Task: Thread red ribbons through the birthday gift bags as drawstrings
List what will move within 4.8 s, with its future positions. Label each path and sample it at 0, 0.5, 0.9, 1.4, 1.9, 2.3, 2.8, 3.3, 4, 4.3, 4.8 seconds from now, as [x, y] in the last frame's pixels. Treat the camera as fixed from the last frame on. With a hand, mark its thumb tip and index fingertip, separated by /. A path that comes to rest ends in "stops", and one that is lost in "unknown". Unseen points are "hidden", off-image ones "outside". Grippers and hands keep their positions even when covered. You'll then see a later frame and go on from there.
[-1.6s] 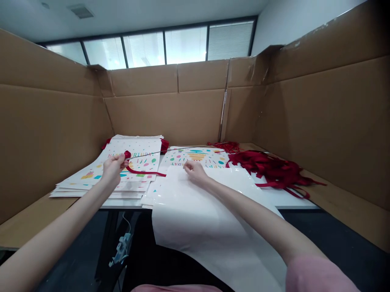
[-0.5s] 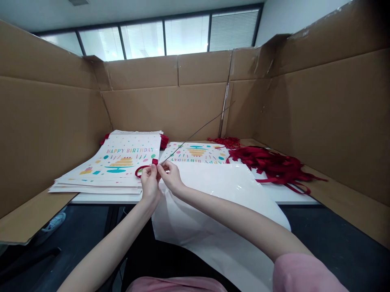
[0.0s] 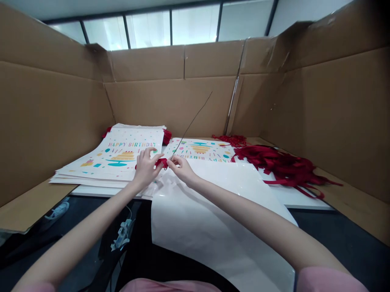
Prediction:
white plastic gift bag: [222, 219] [222, 219] [222, 219] [222, 219] [222, 219] [222, 219] [222, 219] [228, 208] [226, 206] [225, 201] [225, 192]
red ribbon: [160, 163] [146, 159] [146, 163] [147, 165] [148, 167] [147, 170] [146, 170] [144, 174] stops
thin metal threading wire: [190, 124] [184, 132] [173, 131] [149, 132] [137, 139] [133, 141] [131, 147] [129, 150] [133, 151] [134, 149] [135, 153]
left hand: [162, 164]/[164, 156] [134, 153]/[141, 148] [131, 161]/[138, 157] [157, 156]/[161, 150] [160, 156]/[158, 160] [159, 156]/[157, 159] [162, 158]/[163, 162] [161, 161]/[158, 166] stops
right hand: [167, 161]/[169, 167] [172, 160]/[175, 164] [168, 159]/[171, 164] [163, 161]/[166, 163] [164, 162]/[163, 164] [165, 162]/[164, 164] [163, 161]/[165, 159] [176, 175]/[175, 164] [175, 171]/[172, 161] [174, 168]/[170, 160] [169, 165]/[167, 164]

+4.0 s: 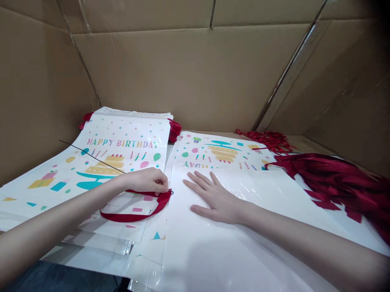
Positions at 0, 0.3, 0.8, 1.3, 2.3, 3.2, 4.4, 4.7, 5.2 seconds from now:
white plastic gift bag: [253, 234] [251, 226] [253, 213] [245, 213] [245, 212] stops
red ribbon: [129, 217] [129, 215] [134, 211] [136, 211] [137, 212] [137, 215] [137, 213] stops
thin metal threading wire: [114, 168] [116, 164] [119, 169] [122, 171] [125, 172] [129, 175] [130, 176] [129, 176] [122, 175]
right hand: [192, 209]/[184, 182] [189, 199]/[180, 178] [181, 192]/[176, 187] [181, 192]/[176, 189] [182, 189]/[184, 195] [182, 188]/[185, 196] [181, 186]/[185, 196] [180, 186]/[185, 196] [180, 186]/[180, 189]

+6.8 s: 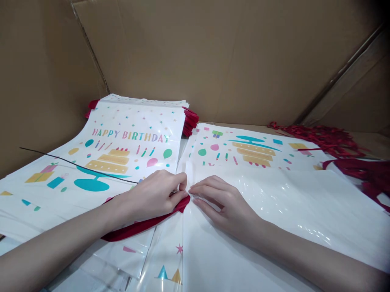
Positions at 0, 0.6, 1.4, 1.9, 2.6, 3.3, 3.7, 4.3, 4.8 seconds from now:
white plastic gift bag: [277, 224] [278, 224] [290, 225] [294, 226] stops
red ribbon: [139, 227] [140, 226] [142, 212] [141, 212] [144, 201] [147, 202] [147, 201] [154, 201] [155, 191]
thin metal threading wire: [107, 174] [136, 165] [152, 178] [149, 176] [152, 182] [153, 185] [154, 185] [167, 189] [166, 188]
left hand: [186, 192]/[181, 195] [182, 193]/[186, 196] [154, 172]/[152, 176] [145, 170]/[141, 173] [150, 179]/[146, 184] [146, 182]/[142, 183] [141, 178]/[140, 183] [160, 178]/[158, 185] [136, 176]/[138, 180]
right hand: [198, 199]/[189, 195] [200, 203]/[189, 204] [200, 208]/[186, 208] [199, 210]/[188, 209] [198, 215]/[186, 209] [201, 216]/[189, 210] [200, 217]/[187, 209] stops

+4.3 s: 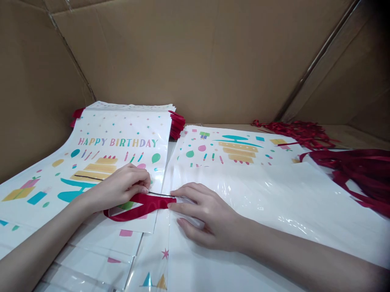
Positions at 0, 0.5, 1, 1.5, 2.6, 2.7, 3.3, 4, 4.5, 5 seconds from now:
red ribbon: [140, 208] [142, 198] [144, 197] [148, 199] [158, 199] [159, 199] [163, 200] [166, 200] [170, 201] [172, 202]
thin metal threading wire: [154, 194] [153, 194] [158, 194] [163, 195] [139, 193] [140, 193] [147, 196] [154, 195] [167, 194] hidden
left hand: [145, 184]/[144, 191] [122, 184]/[124, 188] [122, 182]/[124, 190] [137, 183]/[132, 190] [133, 187]/[129, 194] [136, 187]/[132, 194] [136, 191]/[135, 198] [143, 188]/[145, 196] [161, 188]/[162, 196] [167, 185]/[165, 196]
right hand: [182, 221]/[168, 211] [182, 220]/[170, 211] [181, 219]/[169, 209] [181, 215]/[169, 205] [182, 215]/[168, 195] [182, 215]/[168, 196] [182, 215]/[168, 196] [181, 216]/[167, 197] [181, 216]/[167, 196] [181, 216]/[168, 200]

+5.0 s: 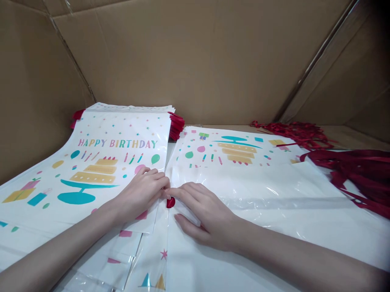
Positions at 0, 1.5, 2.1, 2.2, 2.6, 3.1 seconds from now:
white plastic gift bag: [263, 221] [263, 221] [277, 267] [276, 271] [264, 289] outside
left hand: [166, 186]/[164, 197] [165, 189]/[167, 187] [145, 208]/[159, 184] [142, 210]/[155, 187] [159, 202]/[164, 182] [214, 219]/[211, 195]
right hand: [180, 217]/[167, 201] [177, 216]/[165, 190] [175, 213]/[167, 193] [172, 210]/[165, 192] [176, 188]/[172, 177] [327, 204]/[313, 196]

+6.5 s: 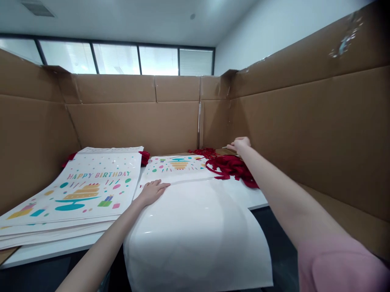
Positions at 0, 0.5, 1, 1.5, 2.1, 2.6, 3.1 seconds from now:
white plastic gift bag: [195, 227] [198, 223] [197, 227] [197, 225] [192, 221] [189, 223] [188, 223]
thin metal threading wire: [210, 151] [183, 169] [190, 169] stops
left hand: [165, 187]/[169, 184] [163, 186]/[165, 181] [164, 187]/[163, 180] [154, 184]/[152, 181] [143, 185]/[137, 188] [141, 183]/[137, 188] [143, 181]/[138, 186]
right hand: [233, 138]/[234, 136] [205, 168]/[204, 165] [194, 185]/[191, 178] [218, 175]/[216, 177] [221, 171]/[222, 175] [226, 170]/[222, 175] [220, 177]/[222, 178]

